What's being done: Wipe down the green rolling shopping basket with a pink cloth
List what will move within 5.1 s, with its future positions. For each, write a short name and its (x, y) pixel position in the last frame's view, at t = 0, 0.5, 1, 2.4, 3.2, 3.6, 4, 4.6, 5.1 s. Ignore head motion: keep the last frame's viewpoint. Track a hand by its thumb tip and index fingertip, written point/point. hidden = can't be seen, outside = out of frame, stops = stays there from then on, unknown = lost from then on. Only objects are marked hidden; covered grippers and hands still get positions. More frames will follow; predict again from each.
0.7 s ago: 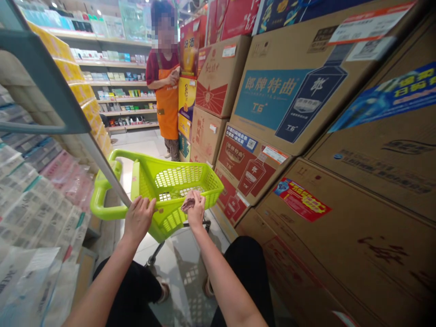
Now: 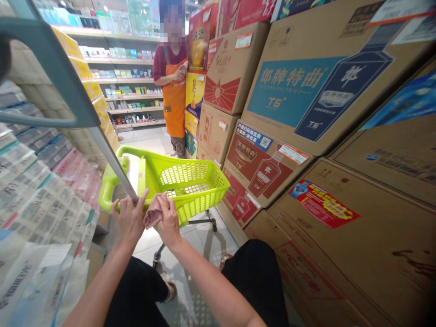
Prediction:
pink cloth: (154, 213) (151, 223) (162, 216) (176, 211) (192, 207) (192, 203) (176, 209) (162, 225) (163, 224)
right hand: (160, 212)/(160, 195) (155, 220)/(155, 206) (163, 216)/(162, 203) (175, 216)/(177, 203) (196, 208)/(194, 197) (189, 208)/(190, 201) (175, 213)/(175, 207) (164, 224)/(164, 207) (162, 229)/(161, 213)

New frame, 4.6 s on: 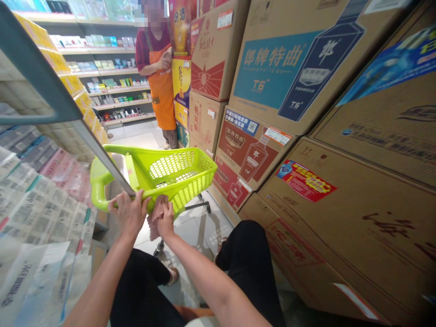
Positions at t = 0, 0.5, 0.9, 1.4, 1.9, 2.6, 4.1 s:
pink cloth: (157, 216) (158, 216) (155, 216) (161, 221) (168, 212) (143, 204) (162, 212)
left hand: (146, 199)/(142, 193) (145, 198)/(142, 193) (144, 197)/(142, 194) (146, 197)/(143, 193) (151, 194)/(150, 186) (135, 199)/(129, 202) (150, 194)/(145, 200)
right hand: (159, 215)/(158, 200) (157, 220)/(155, 205) (156, 218)/(156, 205) (165, 210)/(164, 206) (169, 208)/(170, 200) (152, 206)/(154, 193) (155, 209)/(164, 197)

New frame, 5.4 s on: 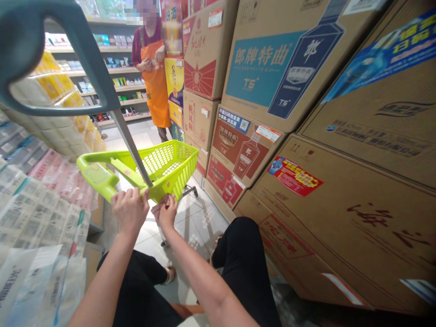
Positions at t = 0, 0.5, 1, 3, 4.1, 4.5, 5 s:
pink cloth: (159, 210) (164, 208) (154, 213) hidden (166, 181) (163, 194) (159, 192)
left hand: (146, 192)/(141, 197) (144, 192)/(139, 197) (143, 193)/(139, 198) (148, 193)/(144, 190) (148, 199)/(142, 204) (151, 200)/(146, 205) (152, 204)/(146, 206)

